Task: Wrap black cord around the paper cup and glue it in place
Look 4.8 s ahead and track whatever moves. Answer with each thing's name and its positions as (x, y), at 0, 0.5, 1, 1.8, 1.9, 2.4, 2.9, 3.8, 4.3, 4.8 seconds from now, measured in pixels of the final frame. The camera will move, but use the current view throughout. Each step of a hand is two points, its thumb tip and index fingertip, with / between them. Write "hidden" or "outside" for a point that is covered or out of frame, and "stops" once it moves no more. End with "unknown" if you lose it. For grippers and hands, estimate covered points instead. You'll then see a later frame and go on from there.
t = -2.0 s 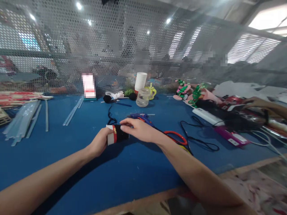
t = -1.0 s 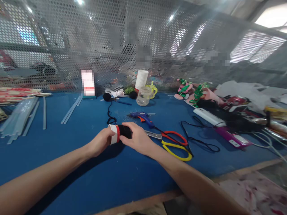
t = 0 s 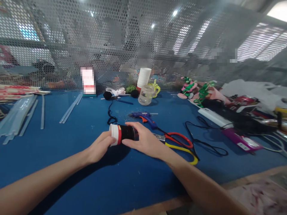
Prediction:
paper cup wrapped in black cord: (123, 134) (121, 135) (123, 137) (124, 138) (124, 138) (123, 140) (122, 143) (117, 136) stops
blue hot glue gun: (145, 117) (145, 117) (145, 117) (145, 117) (145, 117) (145, 117) (145, 117) (146, 104) (147, 120) (144, 131)
left hand: (116, 140)/(121, 143) (115, 135)/(119, 136) (119, 141)/(121, 146) (119, 142)/(121, 146) (119, 141)/(121, 146) (119, 142)/(119, 148) (121, 133)/(120, 141) (115, 128)/(112, 141) (115, 127)/(113, 140) (115, 126)/(117, 139)
right hand: (124, 141)/(124, 125) (125, 143)/(124, 127) (126, 141)/(124, 128) (126, 139)/(123, 129) (126, 139)/(123, 129) (125, 136)/(117, 129) (128, 131)/(119, 127) (146, 115)/(147, 114) (143, 128)/(144, 134) (140, 138)/(148, 145)

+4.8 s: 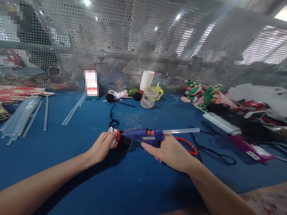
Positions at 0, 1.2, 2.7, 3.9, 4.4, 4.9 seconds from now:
blue hot glue gun: (147, 136) (145, 146) (146, 143) (147, 136) (149, 137) (149, 137)
left hand: (118, 130)/(119, 142) (117, 129)/(116, 143) (116, 131)/(118, 144) (119, 135)/(116, 150) stops
right hand: (143, 143)/(151, 151) (146, 150)/(146, 153) (147, 148)/(149, 152) (145, 142)/(146, 147) (147, 144)/(148, 151) (148, 146)/(150, 153)

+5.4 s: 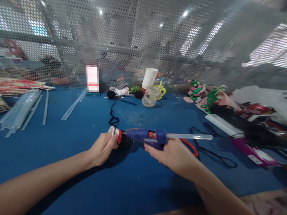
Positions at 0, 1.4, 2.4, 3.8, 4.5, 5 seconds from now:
blue hot glue gun: (149, 137) (151, 139) (150, 134) (150, 143) (160, 113) (147, 114)
left hand: (118, 133)/(115, 147) (117, 135)/(114, 148) (118, 140)/(117, 151) (118, 134)/(116, 148) (118, 136)/(115, 148) (119, 141)/(116, 152)
right hand: (148, 144)/(150, 152) (150, 146)/(153, 154) (148, 143)/(151, 150) (151, 149)/(150, 153) (154, 122)/(156, 126) (146, 115)/(147, 119)

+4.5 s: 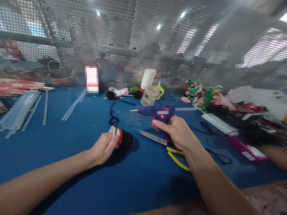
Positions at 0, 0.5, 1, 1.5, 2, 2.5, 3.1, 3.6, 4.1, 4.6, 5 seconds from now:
paper cup wrapped in black cord: (122, 139) (122, 139) (124, 148) (127, 148) (129, 153) (133, 158) (133, 161) (132, 162) (129, 160) (128, 159) (126, 139)
blue hot glue gun: (158, 113) (146, 114) (153, 116) stops
black cord: (114, 120) (114, 120) (114, 121) (125, 120) (129, 120) (127, 120) (124, 121) (123, 123) (122, 123) (122, 123) (121, 120)
left hand: (118, 135)/(115, 147) (119, 140)/(117, 151) (123, 157)/(123, 161) (123, 138)/(118, 153) (126, 140)/(118, 155) (127, 153)/(123, 171) (123, 159)/(121, 174) (122, 161)/(119, 175) (120, 155)/(117, 171) (121, 158)/(120, 170) (120, 144)/(123, 150)
right hand: (153, 121)/(155, 125) (145, 115)/(147, 119) (114, 130)/(115, 139) (137, 114)/(133, 123) (144, 111)/(141, 120) (136, 116)/(135, 126) (128, 124)/(129, 134) (123, 129)/(124, 138) (120, 130)/(121, 139) (121, 129)/(120, 136) (130, 131)/(123, 133)

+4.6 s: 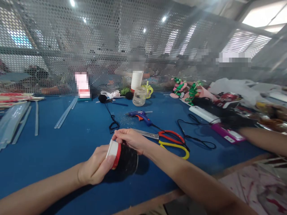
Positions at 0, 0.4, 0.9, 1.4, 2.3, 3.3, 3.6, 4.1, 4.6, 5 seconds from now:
paper cup wrapped in black cord: (122, 157) (119, 139) (116, 142) (115, 141) (114, 138) stops
blue hot glue gun: (140, 115) (140, 115) (140, 115) (137, 115) (139, 120) (135, 140) (133, 144) (133, 144) (136, 141) (138, 137)
left hand: (113, 156)/(114, 169) (113, 144)/(117, 150) (117, 135)/(114, 145) (115, 133)/(114, 144) (111, 130)/(108, 143) (110, 128)/(110, 141) (110, 128)/(111, 141) (110, 128)/(112, 141) (111, 130)/(109, 143) (111, 131)/(108, 144)
right hand: (114, 130)/(113, 138) (121, 131)/(116, 134) (114, 145)/(108, 131) (136, 116)/(136, 117) (137, 130)/(136, 132) (133, 146)/(136, 149) (133, 148)/(137, 152) (134, 148)/(137, 151) (135, 145)/(138, 150) (136, 143)/(139, 145)

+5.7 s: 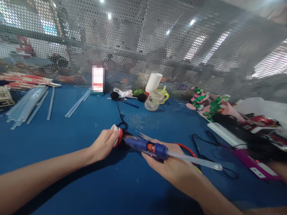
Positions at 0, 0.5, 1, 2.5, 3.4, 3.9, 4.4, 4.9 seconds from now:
blue hot glue gun: (148, 147) (145, 153) (151, 146) (151, 138) (151, 143) (150, 147) (147, 150) (145, 153)
left hand: (120, 129)/(115, 143) (120, 128)/(120, 142) (121, 131)/(116, 143) (120, 135)/(116, 148) (120, 132)/(116, 145) (120, 132)/(115, 144) (121, 130)/(115, 143) (120, 129)/(117, 143)
right hand: (145, 152)/(146, 155) (145, 155)/(147, 162) (145, 152)/(147, 155) (146, 144)/(148, 149) (147, 149)/(150, 154) (147, 151)/(149, 155) (147, 154)/(148, 160) (146, 155)/(150, 162)

